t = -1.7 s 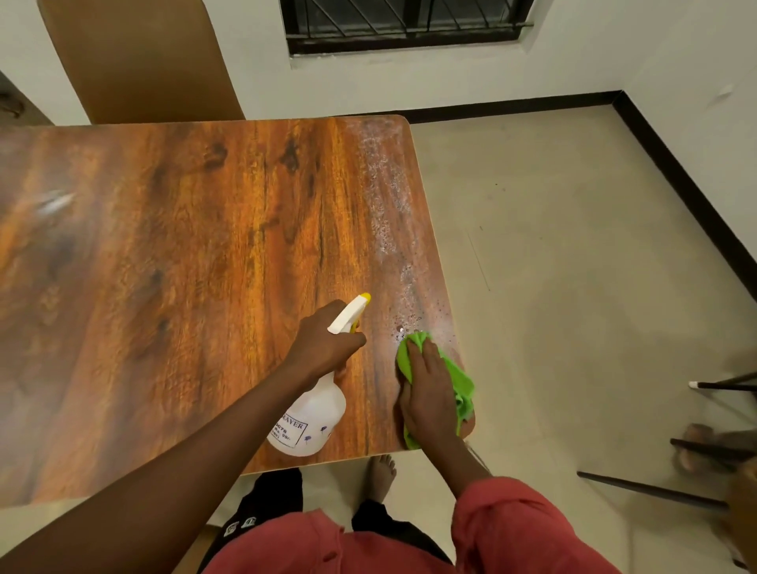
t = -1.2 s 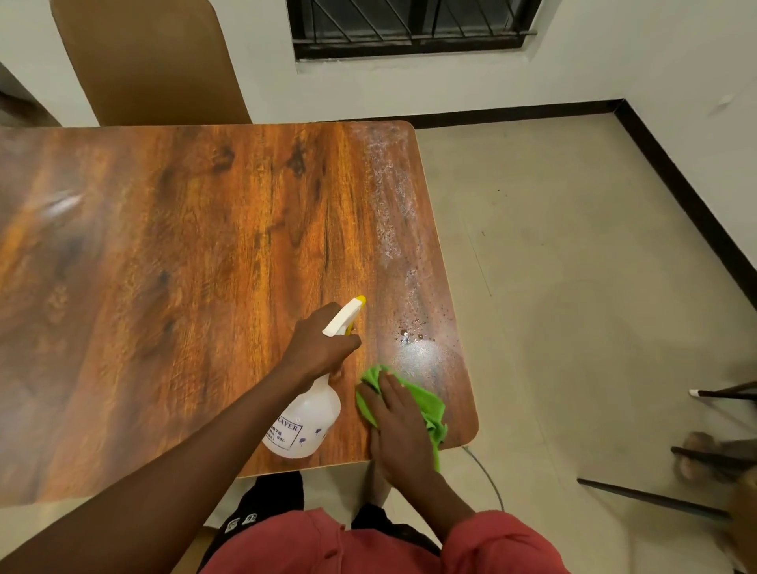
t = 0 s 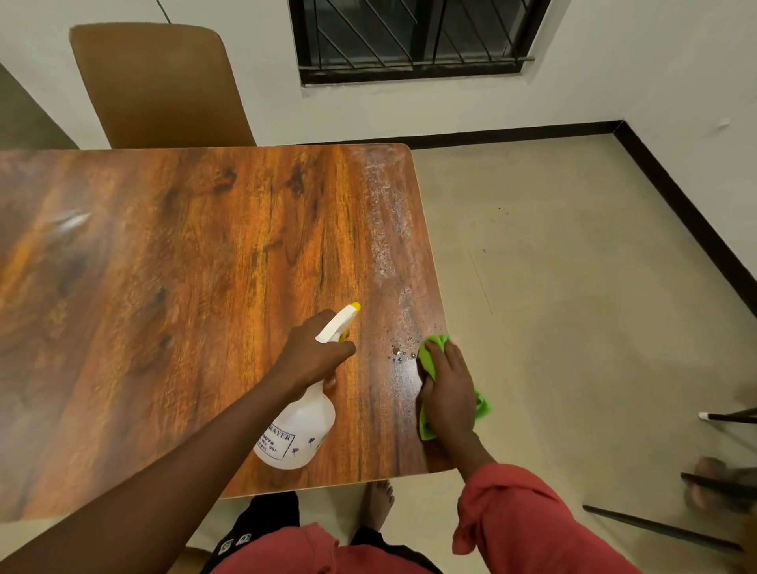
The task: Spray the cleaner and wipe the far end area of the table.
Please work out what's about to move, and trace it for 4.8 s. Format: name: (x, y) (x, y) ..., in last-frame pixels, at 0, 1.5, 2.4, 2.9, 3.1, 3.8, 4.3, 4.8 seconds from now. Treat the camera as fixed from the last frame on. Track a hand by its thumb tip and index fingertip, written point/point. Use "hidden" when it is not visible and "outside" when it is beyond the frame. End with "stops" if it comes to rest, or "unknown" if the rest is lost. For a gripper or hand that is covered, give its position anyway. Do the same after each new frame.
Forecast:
white spray bottle with yellow nozzle: (305, 402) (307, 391) (305, 350) (318, 337) (328, 308) (303, 302) (288, 295) (284, 294)
green cleaning cloth: (450, 386) (385, 378) (431, 359) (431, 361) (432, 362) (415, 321) (400, 307) (360, 311)
left hand: (360, 344)/(346, 334) (347, 333)/(338, 323) (347, 295)/(338, 291) (363, 295)/(357, 290) (364, 262)/(361, 257) (341, 257)/(334, 253) (326, 250)/(320, 244) (321, 250)/(317, 244)
right hand: (429, 381)/(432, 344) (355, 399)/(343, 364) (411, 358)/(406, 327) (409, 357)/(410, 328) (407, 358)/(409, 331) (395, 322)/(395, 292) (384, 311)/(379, 279) (338, 317)/(333, 291)

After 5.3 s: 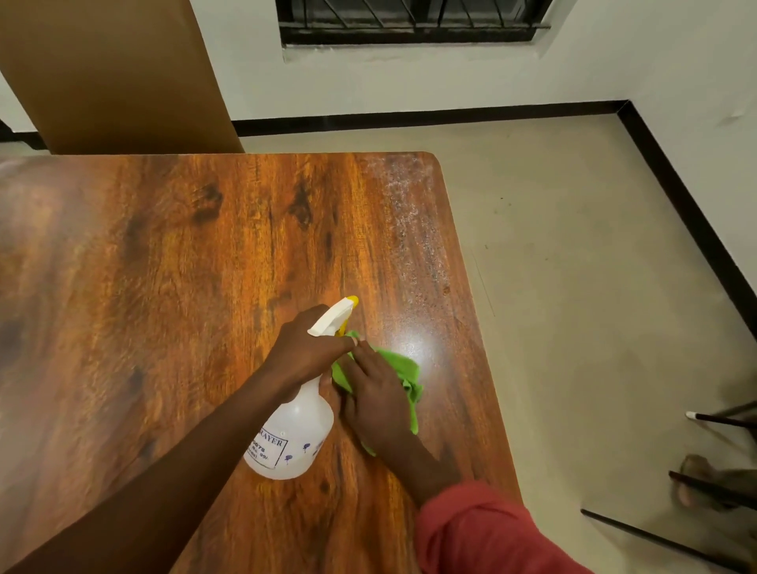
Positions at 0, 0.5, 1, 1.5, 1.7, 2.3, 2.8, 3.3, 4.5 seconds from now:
white spray bottle with yellow nozzle: (300, 405) (311, 402) (331, 375) (349, 371) (358, 346) (337, 318) (315, 322) (284, 320) (282, 319)
green cleaning cloth: (381, 383) (472, 377) (471, 355) (471, 357) (472, 358) (472, 321) (457, 290) (426, 277) (385, 308)
left hand: (357, 339)/(351, 315) (368, 338)/(360, 315) (376, 315)/(368, 303) (394, 311)/(385, 298) (391, 287)/(384, 278) (375, 258)/(369, 235) (351, 259)/(341, 228) (324, 256)/(310, 230) (317, 253)/(306, 227)
right hand: (346, 387)/(342, 352) (452, 378)/(451, 336) (449, 358)/(453, 319) (450, 353)/(454, 317) (450, 353)/(453, 320) (452, 322)/(458, 287) (436, 290)/(440, 253) (402, 275)/(403, 242) (362, 316)/(354, 280)

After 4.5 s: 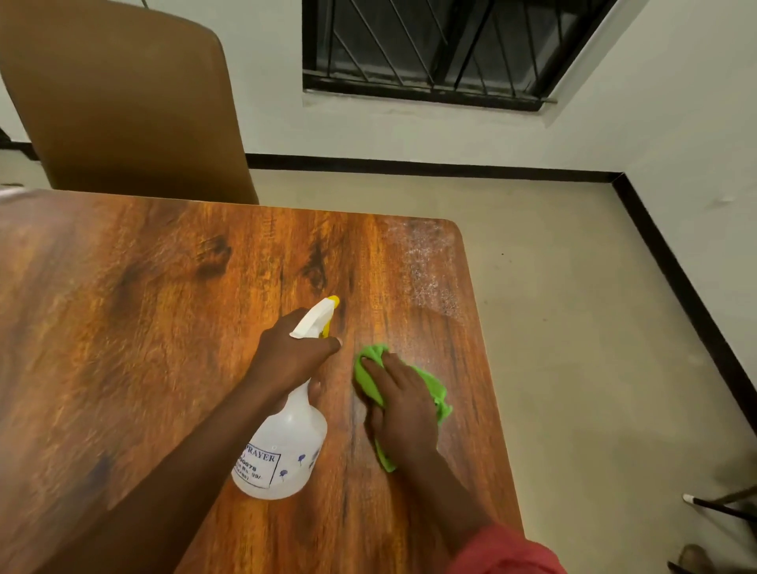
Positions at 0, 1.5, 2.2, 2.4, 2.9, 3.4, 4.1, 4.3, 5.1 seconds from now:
white spray bottle with yellow nozzle: (290, 412) (381, 351) (355, 331) (352, 341) (327, 343) (326, 338) (312, 344) (304, 337) (324, 336)
green cleaning cloth: (402, 395) (484, 362) (479, 325) (455, 331) (434, 315) (413, 336) (435, 295) (462, 279) (400, 256)
left hand: (337, 336)/(326, 303) (429, 295)/(421, 284) (400, 271)/(391, 243) (395, 283)/(383, 260) (376, 283)/(362, 251) (374, 276)/(363, 242) (360, 278)/(349, 248) (353, 275)/(340, 244) (369, 280)/(362, 258)
right hand: (375, 402)/(369, 359) (462, 354)/(467, 321) (459, 319)/(470, 285) (433, 333)/(432, 298) (414, 316)/(408, 282) (384, 339)/(385, 301) (413, 292)/(412, 259) (446, 269)/(452, 239) (379, 256)/(369, 226)

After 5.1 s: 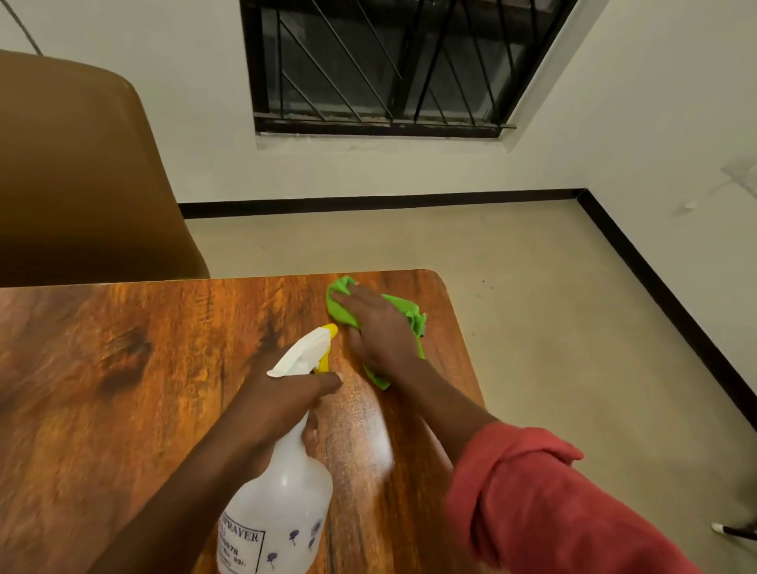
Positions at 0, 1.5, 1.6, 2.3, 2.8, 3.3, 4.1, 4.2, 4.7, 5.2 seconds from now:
white spray bottle with yellow nozzle: (284, 467) outside outside outside outside outside hidden hidden hidden hidden
green cleaning cloth: (378, 324) (333, 470) (414, 459) outside outside outside outside outside outside outside
left hand: (340, 375)/(330, 342) (287, 439)/(283, 379) (286, 464)/(276, 403) outside outside outside outside outside unknown
right hand: (352, 327)/(337, 291) (289, 478)/(284, 433) (375, 470)/(373, 414) outside outside outside outside outside outside outside

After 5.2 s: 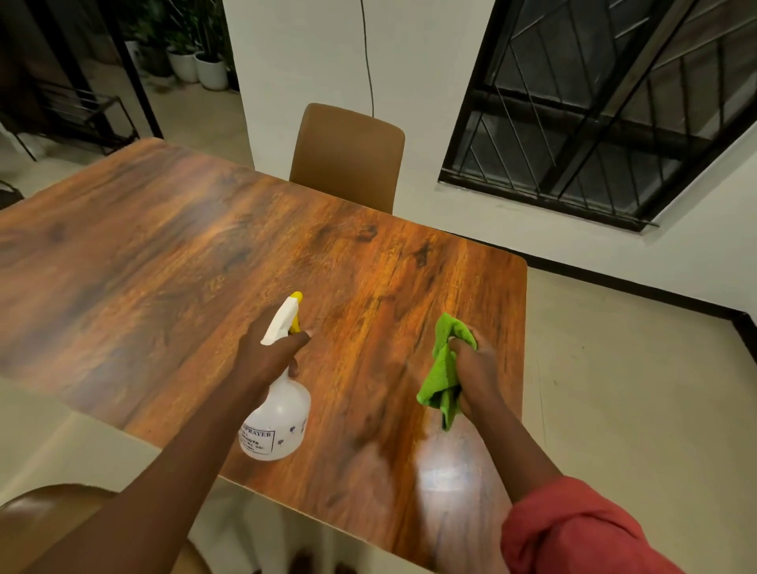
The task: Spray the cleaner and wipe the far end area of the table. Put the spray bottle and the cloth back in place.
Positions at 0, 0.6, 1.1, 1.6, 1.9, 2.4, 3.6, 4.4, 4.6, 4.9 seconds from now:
white spray bottle with yellow nozzle: (278, 388) (258, 459) (209, 547) (196, 560) outside outside outside hidden hidden hidden
green cleaning cloth: (445, 368) (441, 458) outside outside outside outside outside outside outside outside
left hand: (309, 332)/(301, 321) (302, 392)/(294, 383) (259, 465)/(254, 451) (250, 474)/(244, 440) (236, 475)/(221, 435) (225, 478)/(209, 447) outside unknown
right hand: (450, 342)/(447, 326) (447, 431)/(448, 413) (499, 559)/(498, 533) outside/(513, 553) outside/(512, 559) outside/(515, 572) outside outside outside outside

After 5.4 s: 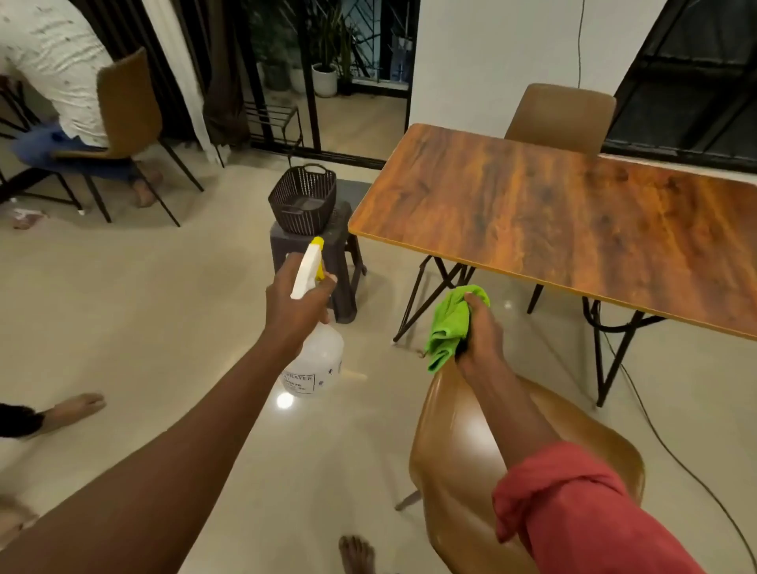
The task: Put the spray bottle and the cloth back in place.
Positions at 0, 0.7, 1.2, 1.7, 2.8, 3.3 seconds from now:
white spray bottle with yellow nozzle: (311, 328) (239, 217) (251, 165) (273, 130) (300, 165) (297, 188)
green cleaning cloth: (451, 325) (367, 225) (347, 183) (352, 150) (315, 173) (314, 175)
left hand: (332, 280)/(319, 263) (261, 192)/(255, 187) (267, 140)/(264, 130) (284, 112)/(280, 108) (309, 162)/(308, 159) (305, 187)/(302, 185)
right hand: (463, 298)/(459, 301) (373, 203)/(381, 202) (352, 162)/(357, 165) (355, 140)/(364, 137) (317, 176)/(315, 175) (328, 175)/(326, 173)

